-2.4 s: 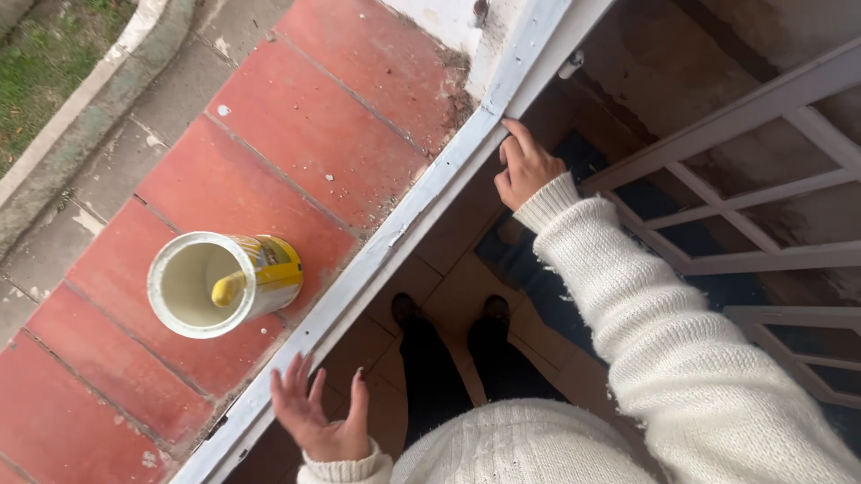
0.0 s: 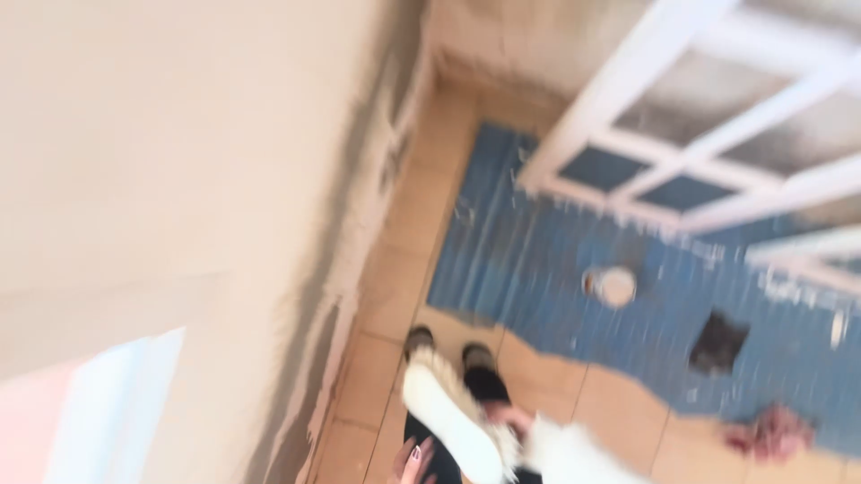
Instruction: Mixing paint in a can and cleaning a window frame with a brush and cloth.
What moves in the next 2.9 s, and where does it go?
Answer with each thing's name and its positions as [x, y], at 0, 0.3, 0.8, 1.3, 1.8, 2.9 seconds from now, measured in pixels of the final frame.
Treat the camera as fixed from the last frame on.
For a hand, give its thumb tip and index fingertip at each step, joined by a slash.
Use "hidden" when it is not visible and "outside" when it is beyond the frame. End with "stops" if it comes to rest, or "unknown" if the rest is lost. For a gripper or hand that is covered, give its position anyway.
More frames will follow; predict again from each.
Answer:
white scrub brush: [455, 419] outside [212, 477] [248, 411] [295, 457] [286, 447]
left hand: [407, 471]/[407, 452] outside/[405, 480] outside/[310, 481] outside outside outside
right hand: [503, 472]/[493, 448] outside outside [286, 462]/[248, 401] outside/[307, 421] outside/[269, 471]

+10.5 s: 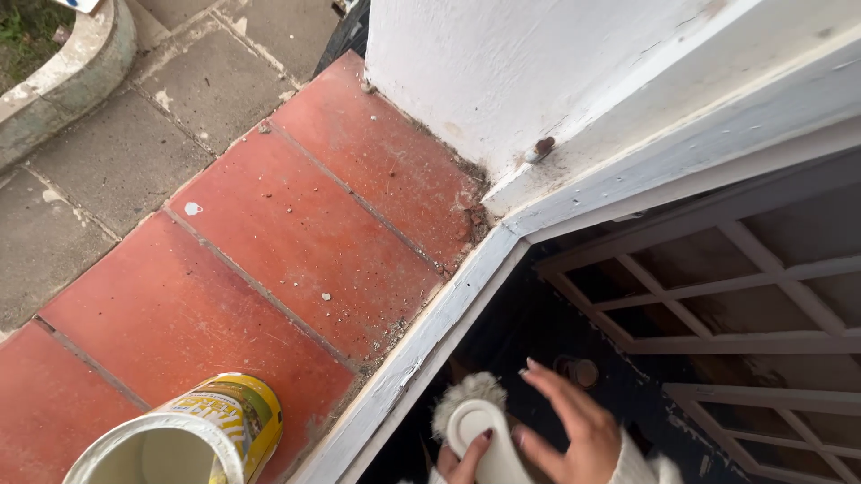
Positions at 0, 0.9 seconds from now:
white scrub brush: [480, 433] [570, 285]
left hand: [488, 429]/[487, 405] [523, 430]/[528, 404]
right hand: [533, 415]/[540, 366] [573, 311]/[579, 264]

